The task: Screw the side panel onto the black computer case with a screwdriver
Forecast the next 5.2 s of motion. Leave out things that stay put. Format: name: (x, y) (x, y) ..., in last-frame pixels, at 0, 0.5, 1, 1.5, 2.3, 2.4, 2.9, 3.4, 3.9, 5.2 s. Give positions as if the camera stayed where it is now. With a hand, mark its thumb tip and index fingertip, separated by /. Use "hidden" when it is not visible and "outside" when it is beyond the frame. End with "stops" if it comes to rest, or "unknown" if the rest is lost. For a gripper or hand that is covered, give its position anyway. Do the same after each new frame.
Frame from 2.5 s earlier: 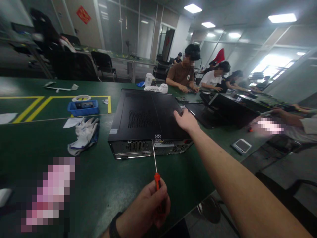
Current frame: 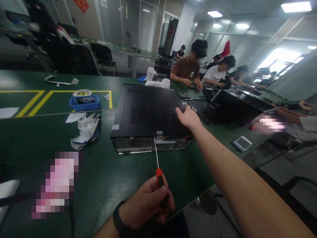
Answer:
left hand: (165, 187)/(165, 192) (164, 182)/(169, 191) (164, 184)/(172, 191) (162, 180)/(170, 191) (165, 186)/(172, 191) (167, 187)/(168, 192) (165, 187)/(172, 191) (167, 189)/(172, 189) (167, 189)/(167, 191) (164, 183)/(170, 192)

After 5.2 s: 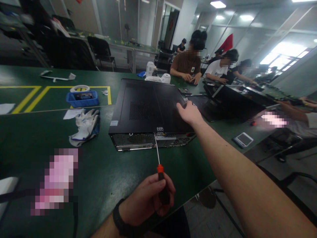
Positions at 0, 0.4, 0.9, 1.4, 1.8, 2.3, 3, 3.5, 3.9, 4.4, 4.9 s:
left hand: (165, 180)/(171, 189) (167, 181)/(167, 188) (168, 182)/(168, 188) (167, 184)/(173, 189) (167, 183)/(174, 187) (168, 185)/(168, 188) (168, 182)/(169, 188) (169, 187)/(170, 189) (166, 183)/(173, 188) (166, 183)/(173, 189) (167, 185)/(169, 187)

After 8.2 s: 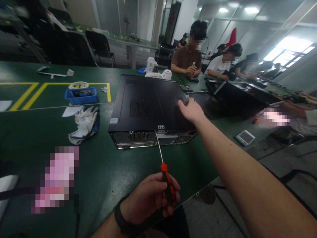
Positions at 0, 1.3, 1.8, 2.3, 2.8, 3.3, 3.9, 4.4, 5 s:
left hand: (167, 183)/(176, 187) (170, 181)/(171, 187) (170, 180)/(179, 185) (175, 182)/(173, 186) (165, 178)/(176, 187) (174, 181)/(173, 186) (174, 179)/(173, 190) (169, 178)/(178, 187) (174, 180)/(174, 189)

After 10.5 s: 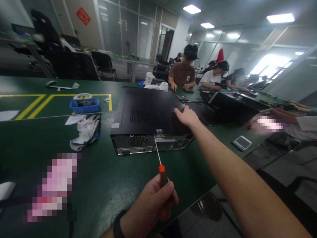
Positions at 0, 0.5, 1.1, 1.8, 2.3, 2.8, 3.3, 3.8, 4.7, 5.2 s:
left hand: (174, 182)/(172, 191) (172, 180)/(172, 190) (168, 182)/(173, 190) (167, 177)/(175, 189) (171, 176)/(170, 191) (172, 179)/(173, 189) (167, 178)/(175, 188) (173, 180)/(170, 190) (172, 179)/(172, 188) (169, 178)/(175, 188)

